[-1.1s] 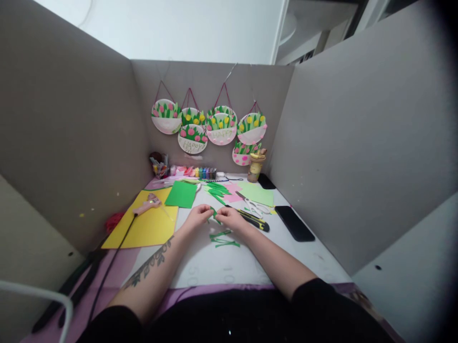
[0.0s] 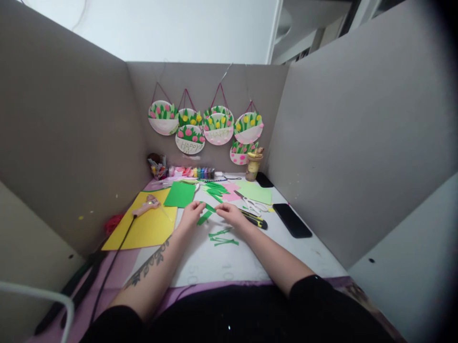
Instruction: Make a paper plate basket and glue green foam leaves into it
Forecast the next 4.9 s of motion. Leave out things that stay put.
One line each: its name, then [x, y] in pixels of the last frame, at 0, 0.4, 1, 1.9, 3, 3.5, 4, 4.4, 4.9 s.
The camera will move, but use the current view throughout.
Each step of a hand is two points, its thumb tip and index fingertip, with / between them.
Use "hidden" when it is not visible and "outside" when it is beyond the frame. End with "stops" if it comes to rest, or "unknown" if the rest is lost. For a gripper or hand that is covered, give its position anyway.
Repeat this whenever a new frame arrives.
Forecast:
green foam leaf: [210, 208] [216, 207] [221, 206] [219, 209] [217, 213] [226, 196] [219, 196] hidden hidden
green foam strip: [204, 218] [208, 217] hidden hidden hidden [207, 216] [206, 216] [210, 218] [219, 215]
left hand: [206, 204]/[202, 211] [211, 211]/[208, 214] [215, 213]/[212, 216] [214, 215]/[213, 219] [210, 215]/[211, 218] [203, 211]/[206, 214] [205, 219]/[200, 218] [203, 220]/[203, 223] [203, 217]/[204, 220]
right hand: [217, 212]/[216, 211] [223, 206]/[225, 208] [216, 210]/[219, 213] [221, 207]/[224, 210] [224, 213]/[223, 214] [225, 189]/[226, 191] [221, 201]/[223, 203] [222, 211]/[220, 208] [228, 211]/[224, 207]

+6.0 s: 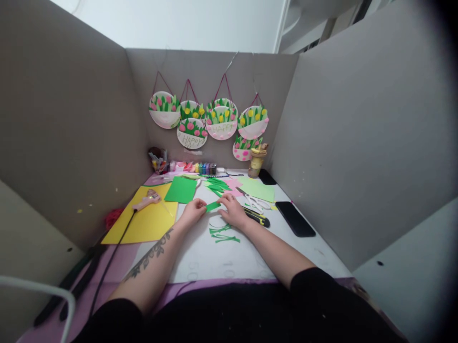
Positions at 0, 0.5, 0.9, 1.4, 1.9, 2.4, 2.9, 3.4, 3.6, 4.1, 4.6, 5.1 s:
left hand: [207, 209]/[207, 206] [208, 211]/[209, 209] [208, 212]/[210, 215] [206, 210]/[206, 213] [205, 209]/[204, 211] [205, 212]/[206, 213] [205, 210]/[204, 214] [212, 205]/[212, 201] stops
right hand: [221, 210]/[217, 203] [217, 211]/[217, 213] [218, 212]/[216, 214] [219, 209]/[218, 211] [220, 208]/[220, 210] [219, 210]/[220, 212] [218, 210]/[219, 212] [222, 202]/[219, 203] [220, 202]/[219, 201] [220, 202]/[218, 200] [220, 201]/[223, 201] [220, 201]/[223, 201]

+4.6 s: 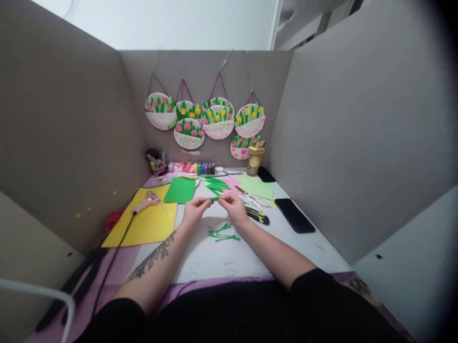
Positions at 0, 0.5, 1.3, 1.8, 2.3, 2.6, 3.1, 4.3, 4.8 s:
left hand: [211, 202]/[210, 201] [211, 202]/[208, 204] [212, 202]/[206, 206] [211, 202]/[199, 200] [214, 203]/[202, 203] [215, 203]/[202, 204] [212, 203]/[201, 203] [213, 202]/[208, 209] [203, 195]/[201, 198]
right hand: [218, 200]/[221, 200] [218, 200]/[221, 200] [218, 199]/[222, 200] [224, 195]/[234, 193] [214, 203]/[217, 204] [217, 201]/[221, 206] [222, 198]/[226, 203] [215, 205]/[217, 206] [217, 208]/[219, 210]

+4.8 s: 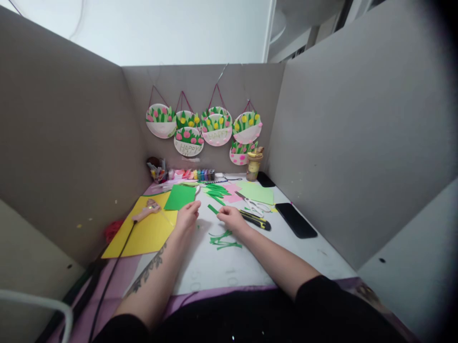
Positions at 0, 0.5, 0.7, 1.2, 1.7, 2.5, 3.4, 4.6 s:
green foam strip: [213, 210] [210, 206] [201, 203] [203, 204] [198, 197] [189, 197] stops
white-handled scissors: [250, 203] [250, 203] [250, 203] [249, 201] [234, 194] [209, 219] stops
left hand: [203, 202]/[202, 204] [212, 208]/[208, 215] [204, 203]/[201, 209] [206, 204]/[202, 207] [202, 202]/[197, 200] [191, 199]/[182, 197] [196, 201]/[186, 199] [196, 201]/[187, 200]
right hand: [218, 215]/[220, 216] [218, 213]/[219, 216] [238, 205]/[236, 208] [255, 211]/[258, 209] [236, 209]/[235, 207] [217, 232]/[215, 229] stops

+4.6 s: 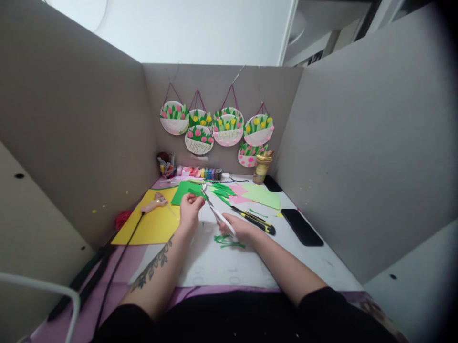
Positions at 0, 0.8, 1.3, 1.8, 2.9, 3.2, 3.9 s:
left hand: [204, 198]/[195, 196] [202, 197]/[193, 198] [202, 197]/[193, 199] [203, 198]/[195, 198] [204, 198]/[202, 202] stops

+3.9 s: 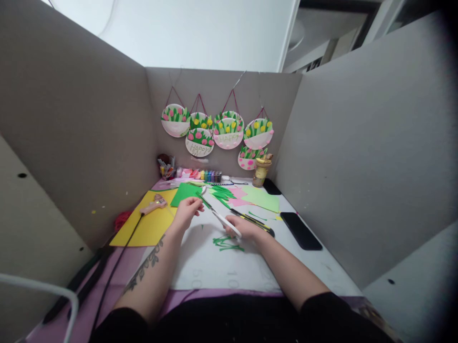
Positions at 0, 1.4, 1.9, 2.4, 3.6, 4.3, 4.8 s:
green foam strip: [205, 202] [206, 203] [206, 204] [206, 206] [219, 213] stops
left hand: [203, 201]/[202, 205] [205, 202]/[203, 206] [204, 203]/[203, 206] [204, 206]/[202, 209] [218, 211]/[214, 215] [223, 215]/[218, 218] [220, 215]/[216, 218]
right hand: [228, 233]/[226, 230] [227, 233]/[225, 230] [227, 234]/[227, 229] [232, 234]/[230, 229] [227, 218]/[225, 220] [219, 220]/[221, 223] [221, 220]/[223, 224]

